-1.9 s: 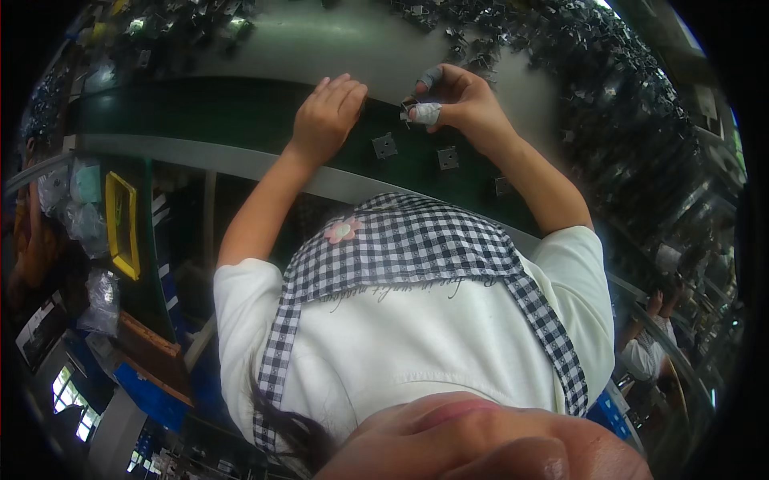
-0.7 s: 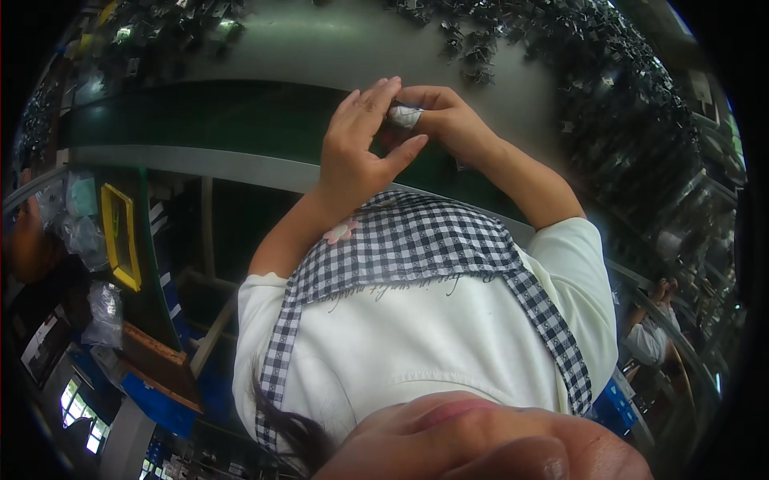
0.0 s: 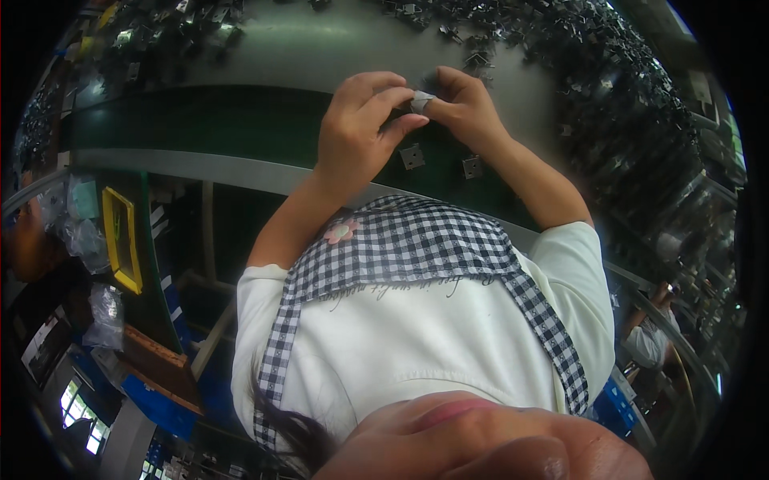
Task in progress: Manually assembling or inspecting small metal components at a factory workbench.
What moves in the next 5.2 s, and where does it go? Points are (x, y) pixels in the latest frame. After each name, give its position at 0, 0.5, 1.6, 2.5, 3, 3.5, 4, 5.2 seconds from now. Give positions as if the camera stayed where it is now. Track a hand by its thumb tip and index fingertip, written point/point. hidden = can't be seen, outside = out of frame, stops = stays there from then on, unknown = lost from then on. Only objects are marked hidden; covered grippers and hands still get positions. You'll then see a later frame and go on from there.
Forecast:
square metal bracket: (404, 148) (426, 174) stops
square metal bracket: hidden hidden (379, 112) (388, 124) (362, 145) (369, 152) (382, 164) (382, 164)
small metal clip: hidden hidden hidden hidden (466, 76) (426, 138) (382, 107) outside
left hand: (418, 118)/(410, 88) (375, 97)/(376, 87) (382, 121)/(381, 95) (407, 147)/(397, 100) (376, 149)/(353, 123) (424, 139)/(430, 107) (380, 112)/(379, 87) outside
right hand: (416, 97)/(412, 86) (395, 122)/(380, 115) (393, 111)/(392, 92) (391, 124)/(375, 125) (467, 78)/(451, 70) (422, 113)/(411, 108) (387, 115)/(379, 103) outside

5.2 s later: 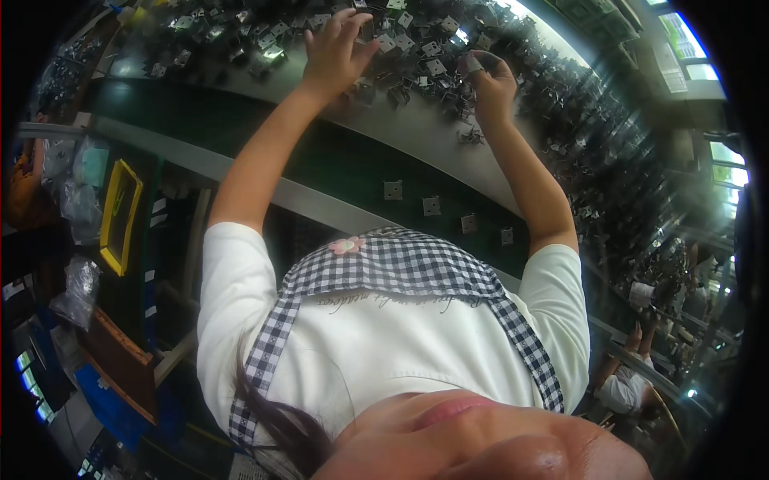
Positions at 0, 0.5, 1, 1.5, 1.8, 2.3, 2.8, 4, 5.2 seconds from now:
square metal bracket: hidden (346, 125) (381, 164) (378, 164) (381, 171) (370, 182) hidden (416, 195) (416, 195)
square metal bracket: hidden (332, 108) (332, 108) (332, 108) (332, 108) (332, 108) (332, 108) (344, 130) (394, 168)
small metal clip: (469, 66) (424, 161) (389, 158) hidden hidden hidden hidden hidden hidden
left hand: (376, 49)/(369, 25) (359, 130)/(344, 116) (378, 176)/(384, 152) (384, 182)/(391, 158) (394, 182)/(394, 147) (375, 187)/(360, 167) (398, 172)/(397, 146) (337, 128)/(349, 121) (409, 181)/(407, 140)
right hand: (466, 59)/(471, 55) (427, 157)/(431, 139) (389, 165)/(393, 154) (384, 168)/(371, 158) (388, 167)/(377, 164) (456, 120)/(460, 107) (400, 169)/(395, 163) (405, 164)/(402, 141) (403, 161)/(389, 161)

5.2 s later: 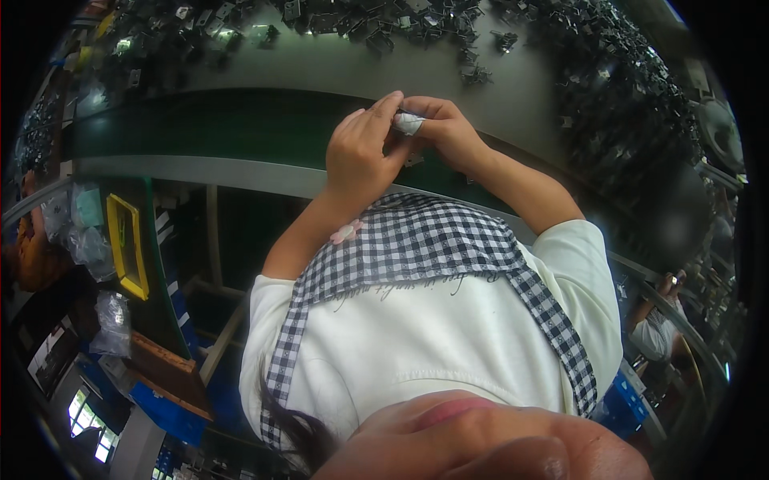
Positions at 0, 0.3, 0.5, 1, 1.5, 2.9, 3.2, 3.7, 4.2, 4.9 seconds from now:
square metal bracket: (392, 127) (366, 132) (362, 137) hidden hidden (463, 163) stops
square metal bracket: hidden hidden hidden hidden hidden (386, 119) (399, 118) (366, 134) (382, 139) (420, 150)
small metal clip: hidden hidden hidden (370, 125) (382, 138) (392, 108) hidden hidden hidden hidden
small metal clip: hidden hidden hidden hidden hidden hidden hidden hidden (390, 108) (404, 118)
left hand: (412, 139)/(399, 94) (379, 141)/(359, 113) (377, 140)/(349, 126) (381, 135)/(375, 110) (392, 154)/(388, 125) (383, 128)/(382, 107) (401, 142)/(392, 103) (371, 140)/(347, 118) (393, 117)/(383, 104) (400, 103)/(390, 79)
right hand: (400, 118)/(385, 119) (382, 130)/(383, 129) (440, 36)/(448, 21) (409, 133)/(417, 100) (389, 137)/(379, 131) (393, 114)/(390, 96) (394, 121)/(370, 126) (454, 39)/(455, 25) (415, 137)/(403, 114) (410, 118)/(403, 116)

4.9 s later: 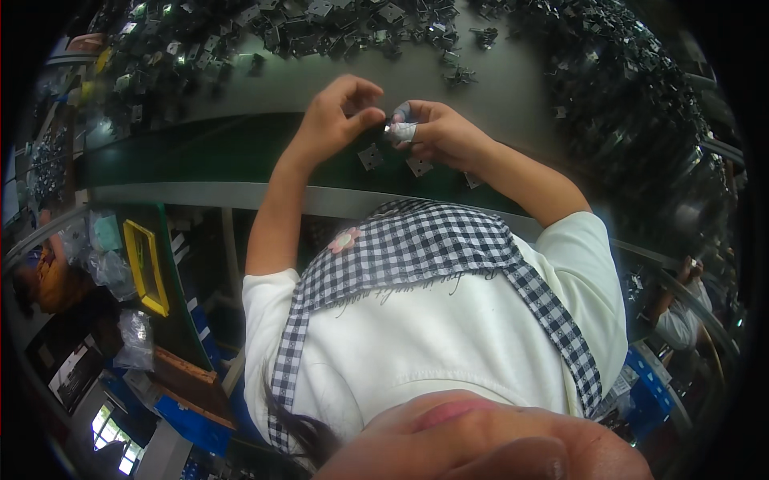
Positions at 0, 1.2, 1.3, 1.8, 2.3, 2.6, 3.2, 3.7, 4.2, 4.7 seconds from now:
square metal bracket: hidden (355, 139) (357, 136) (358, 126) (350, 146) (345, 128) (348, 137) (363, 158) (396, 170) (396, 170)
small metal clip: (390, 128) (369, 130) (369, 127) hidden hidden hidden hidden hidden hidden hidden
small metal clip: hidden hidden hidden hidden hidden hidden hidden hidden (377, 131) (361, 137)
left hand: (384, 115)/(373, 92) (360, 144)/(350, 121) (364, 147)/(357, 125) (369, 135)/(366, 108) (364, 158)/(339, 129) (371, 139)/(333, 109) (360, 140)/(342, 139) (378, 162)/(345, 146) (380, 145)/(364, 106) (361, 146)/(356, 125)
right hand: (395, 128)/(390, 126) (371, 125)/(366, 116) (376, 130)/(368, 119) (370, 130)/(355, 136) (374, 97)/(380, 84) (359, 132)/(351, 121) (361, 135)/(356, 142) (414, 48)/(415, 41) (391, 137)/(381, 114) (361, 129)/(358, 133)

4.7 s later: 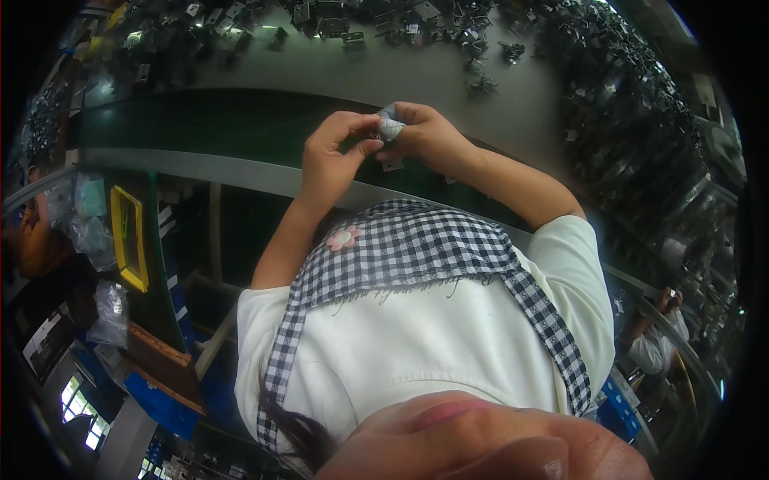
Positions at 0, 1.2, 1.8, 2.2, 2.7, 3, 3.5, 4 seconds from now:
square metal bracket: hidden (378, 120) (384, 132) (362, 130) (373, 150) stops
small metal clip: (377, 130) (383, 115) hidden hidden hidden hidden hidden hidden
small metal clip: hidden hidden hidden hidden (415, 46) (407, 148) (373, 117) (410, 83)
left hand: (376, 138)/(374, 117) (379, 129)/(374, 104) (382, 143)/(385, 122) (382, 148)/(356, 110) (373, 132)/(364, 121) (409, 160)/(412, 126) (372, 127)/(369, 102) (315, 38)/(298, 24)
right hand: (379, 121)/(373, 125) (386, 113)/(382, 102) (385, 122)/(381, 99) (381, 135)/(376, 138) (433, 53)/(422, 47) (407, 143)/(394, 131) (375, 116)/(367, 110) (425, 77)/(418, 65)

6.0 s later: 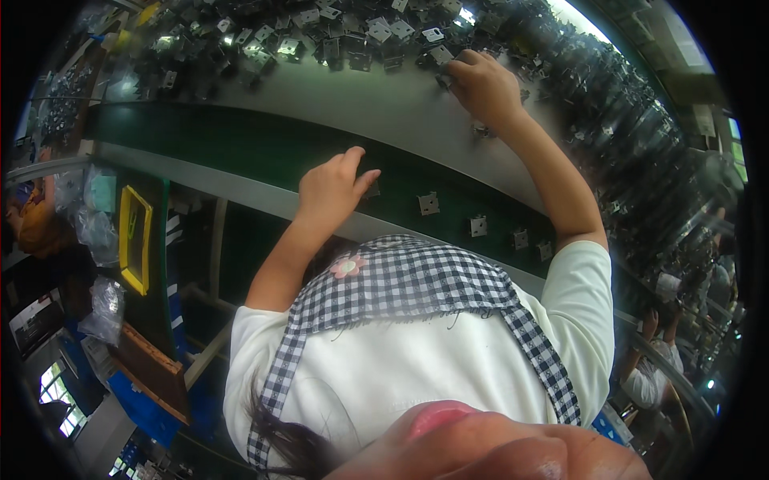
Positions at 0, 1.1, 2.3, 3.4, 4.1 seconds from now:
square metal bracket: (370, 187) hidden (426, 205) stops
square metal bracket: hidden hidden (281, 81) (386, 172) (376, 185)
small metal clip: (445, 79) (397, 175) (397, 186) hidden hidden
left hand: (375, 177)/(361, 155) (400, 181)/(400, 152) (287, 86)/(275, 73) (388, 185)/(392, 158) (379, 194)/(363, 158)
right hand: (457, 81)/(447, 70) (406, 163)/(393, 159) (403, 193)/(402, 176) (394, 169)/(383, 160) (470, 115)/(444, 105)

